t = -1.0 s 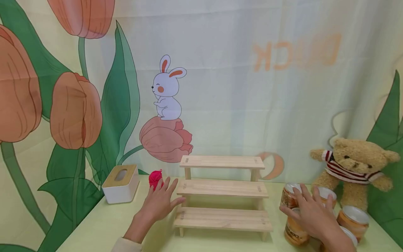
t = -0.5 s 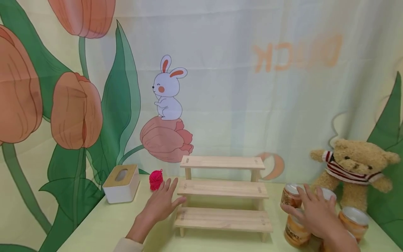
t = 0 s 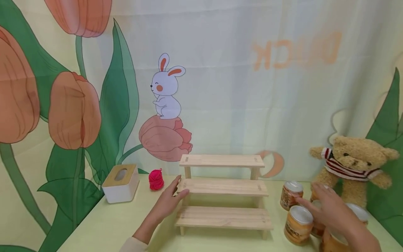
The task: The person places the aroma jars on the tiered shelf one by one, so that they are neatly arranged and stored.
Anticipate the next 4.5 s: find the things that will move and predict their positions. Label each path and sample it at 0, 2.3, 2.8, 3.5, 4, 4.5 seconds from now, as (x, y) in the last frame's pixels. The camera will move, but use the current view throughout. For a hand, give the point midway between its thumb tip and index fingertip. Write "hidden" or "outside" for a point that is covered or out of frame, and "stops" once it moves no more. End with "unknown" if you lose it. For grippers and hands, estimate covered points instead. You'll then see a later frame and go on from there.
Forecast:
orange aroma jar with silver lid: (358, 216) (359, 215) (355, 195) (292, 194) (259, 193) (236, 186)
right hand: (297, 185) (351, 198) (345, 177) (287, 179) (255, 180) (234, 174)

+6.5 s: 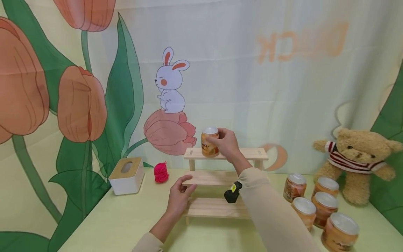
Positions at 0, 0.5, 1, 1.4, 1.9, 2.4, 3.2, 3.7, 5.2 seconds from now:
orange aroma jar with silver lid: (339, 232) (339, 232) (339, 232) (339, 232) (339, 232) (339, 232) (338, 233) hidden (286, 210)
right hand: (209, 133) (217, 132) (234, 148) (266, 159) (310, 183) (324, 200) (326, 208) unknown

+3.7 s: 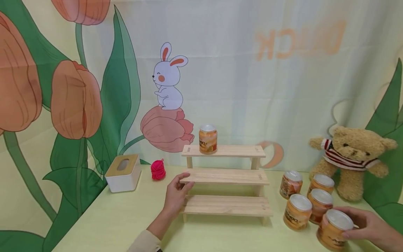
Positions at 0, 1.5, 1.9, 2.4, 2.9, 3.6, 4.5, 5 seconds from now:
orange aroma jar with silver lid: hidden (284, 208) (264, 196) (254, 169) (248, 148) (242, 142) stops

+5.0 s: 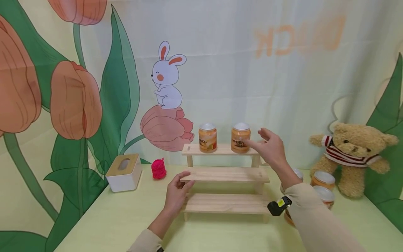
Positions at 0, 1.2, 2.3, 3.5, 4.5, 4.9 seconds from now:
orange aroma jar with silver lid: (323, 197) (323, 197) (320, 204) (323, 187) (263, 195) (240, 197)
right hand: (249, 133) (305, 170) (312, 188) (318, 172) (257, 180) (238, 183)

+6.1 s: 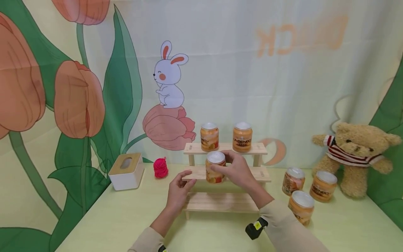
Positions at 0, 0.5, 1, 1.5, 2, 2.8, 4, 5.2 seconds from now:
orange aroma jar with silver lid: (301, 207) (301, 207) (301, 207) (301, 207) (301, 207) (301, 207) (301, 207) (267, 188)
right hand: (213, 157) (211, 154) (213, 153) (229, 157) (254, 164) (280, 180) (291, 194) (258, 176)

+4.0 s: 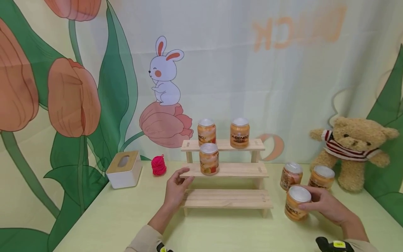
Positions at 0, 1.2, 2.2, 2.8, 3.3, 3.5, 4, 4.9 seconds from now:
orange aroma jar with silver lid: (297, 203) (263, 185) (241, 164) (240, 160) stops
right hand: (289, 189) (256, 172) (233, 154) (233, 150) (235, 149) (238, 149) (251, 153) (292, 157)

